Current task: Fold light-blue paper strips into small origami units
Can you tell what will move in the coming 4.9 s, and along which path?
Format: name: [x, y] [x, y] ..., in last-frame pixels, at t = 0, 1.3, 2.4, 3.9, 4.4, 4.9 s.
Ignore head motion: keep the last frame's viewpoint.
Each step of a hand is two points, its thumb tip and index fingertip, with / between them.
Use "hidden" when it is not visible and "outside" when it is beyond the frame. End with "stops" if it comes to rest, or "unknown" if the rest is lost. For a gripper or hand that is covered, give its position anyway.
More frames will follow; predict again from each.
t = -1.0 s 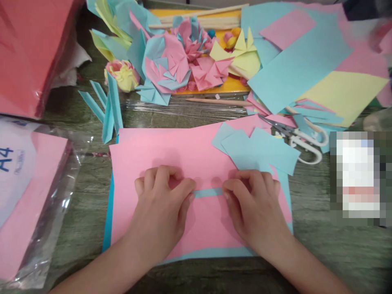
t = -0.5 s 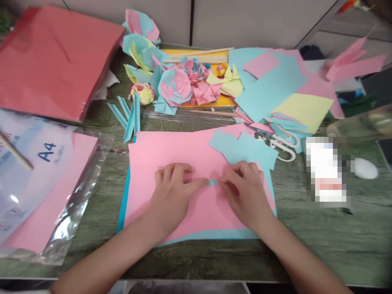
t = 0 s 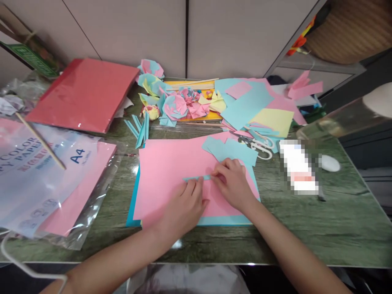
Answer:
narrow folded light-blue paper strip: [200, 178] [201, 180] [203, 178] [212, 180] [211, 180] [207, 179]
left hand: [204, 200]/[205, 184] [213, 201]/[210, 182] [199, 183]/[199, 177] [201, 181]/[205, 183] [203, 185]/[208, 182] [202, 184]/[202, 180]
right hand: [217, 176]/[214, 177] [218, 176]/[220, 177] [213, 176]/[211, 174] [218, 181]/[217, 179] [216, 186]/[217, 181] [216, 184]/[214, 182]

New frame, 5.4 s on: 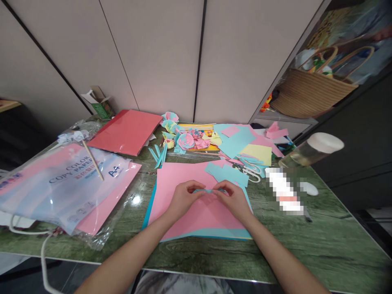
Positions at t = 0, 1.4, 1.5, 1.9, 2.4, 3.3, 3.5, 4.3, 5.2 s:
left hand: [205, 192]/[205, 188] [196, 185]/[196, 179] [196, 186]/[197, 179] [204, 193]/[204, 193] [206, 197]/[208, 198] [200, 189]/[201, 189] [199, 188]/[200, 186] [205, 196]/[206, 200] [200, 192]/[200, 200]
right hand: [215, 191]/[215, 191] [220, 186]/[220, 183] [219, 186]/[220, 184] [213, 193]/[213, 188] [211, 196]/[210, 197] [219, 188]/[217, 189] [221, 186]/[219, 189] [211, 195]/[209, 193] [220, 189]/[219, 191]

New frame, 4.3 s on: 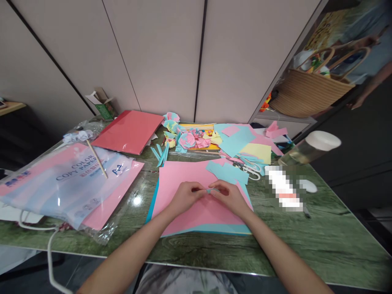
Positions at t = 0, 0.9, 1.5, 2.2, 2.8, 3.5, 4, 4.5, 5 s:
narrow folded light-blue paper strip: [208, 190] [209, 188] [163, 155] stops
light-blue paper rectangle: [219, 171] [219, 171] [219, 171] [216, 174] [207, 187] [207, 184] [205, 186] stops
left hand: [206, 192]/[208, 197] [201, 188]/[201, 196] [159, 157]/[163, 156] [193, 177]/[191, 162] [201, 183]/[197, 186] [201, 189]/[205, 180] [211, 194]/[208, 181] [210, 189]/[210, 184] [209, 188]/[209, 185]
right hand: [212, 192]/[210, 190] [220, 185]/[220, 187] [228, 178]/[228, 172] [225, 182]/[220, 176] [220, 190]/[213, 183] [218, 184]/[218, 184] [216, 185]/[218, 185] [217, 184]/[218, 179] [217, 184]/[218, 183]

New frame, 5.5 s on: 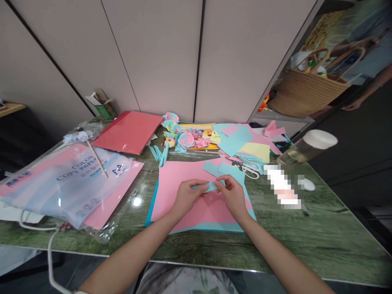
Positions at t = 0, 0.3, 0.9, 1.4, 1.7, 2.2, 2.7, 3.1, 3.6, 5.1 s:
left hand: [209, 186]/[209, 183] [207, 185]/[208, 183] [207, 185]/[207, 182] [207, 184]/[206, 181] [207, 185]/[207, 181] [207, 184]/[207, 181] [207, 186]/[208, 182] [201, 181]/[200, 176] [200, 180]/[200, 176] [199, 185]/[199, 184]
right hand: [216, 182]/[217, 181] [215, 183]/[214, 178] [215, 183]/[218, 189] [219, 180]/[220, 188] [220, 180]/[221, 188] [220, 181]/[221, 188] [220, 181]/[218, 180] [219, 182]/[220, 186] [219, 182]/[220, 185] [218, 185]/[215, 185]

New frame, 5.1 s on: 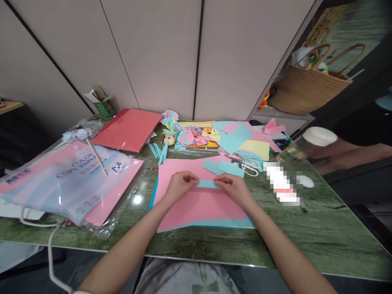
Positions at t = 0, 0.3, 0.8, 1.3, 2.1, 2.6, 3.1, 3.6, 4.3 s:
left hand: [198, 182]/[199, 181] [196, 185]/[198, 185] [194, 186]/[198, 186] [195, 186]/[200, 184] [198, 205]/[201, 192] [198, 203]/[203, 191] [196, 199]/[200, 191] [190, 202]/[195, 194] [188, 198]/[194, 193]
right hand: [217, 182]/[215, 182] [215, 185]/[213, 185] [214, 184]/[212, 186] [214, 185]/[212, 183] [211, 196]/[205, 188] [213, 196]/[206, 190] [223, 195]/[217, 188] [222, 193]/[215, 186] [223, 194]/[217, 192]

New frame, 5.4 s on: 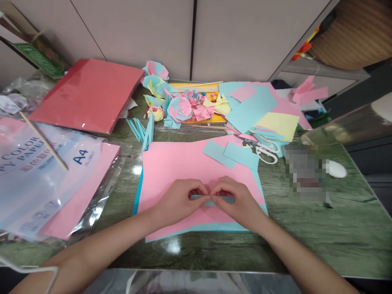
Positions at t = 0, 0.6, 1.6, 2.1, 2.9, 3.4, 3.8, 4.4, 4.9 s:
light-blue paper rectangle: [211, 198] [205, 189] [224, 180] [209, 198] [216, 189] [209, 184] [208, 191] [208, 195] [202, 199]
left hand: [207, 198]/[209, 198] [199, 185]/[196, 189] [186, 183]/[186, 184] [206, 193]/[204, 196] [195, 179]/[197, 180] [199, 188]/[198, 183] [197, 190]/[198, 186] [198, 194]/[201, 188] [210, 215]/[206, 190]
right hand: [216, 198]/[214, 200] [237, 180]/[238, 184] [235, 177]/[234, 182] [217, 191]/[217, 196] [229, 181]/[230, 186] [234, 194]/[225, 175] [233, 205]/[226, 190] [231, 205]/[228, 203] [218, 203]/[217, 199]

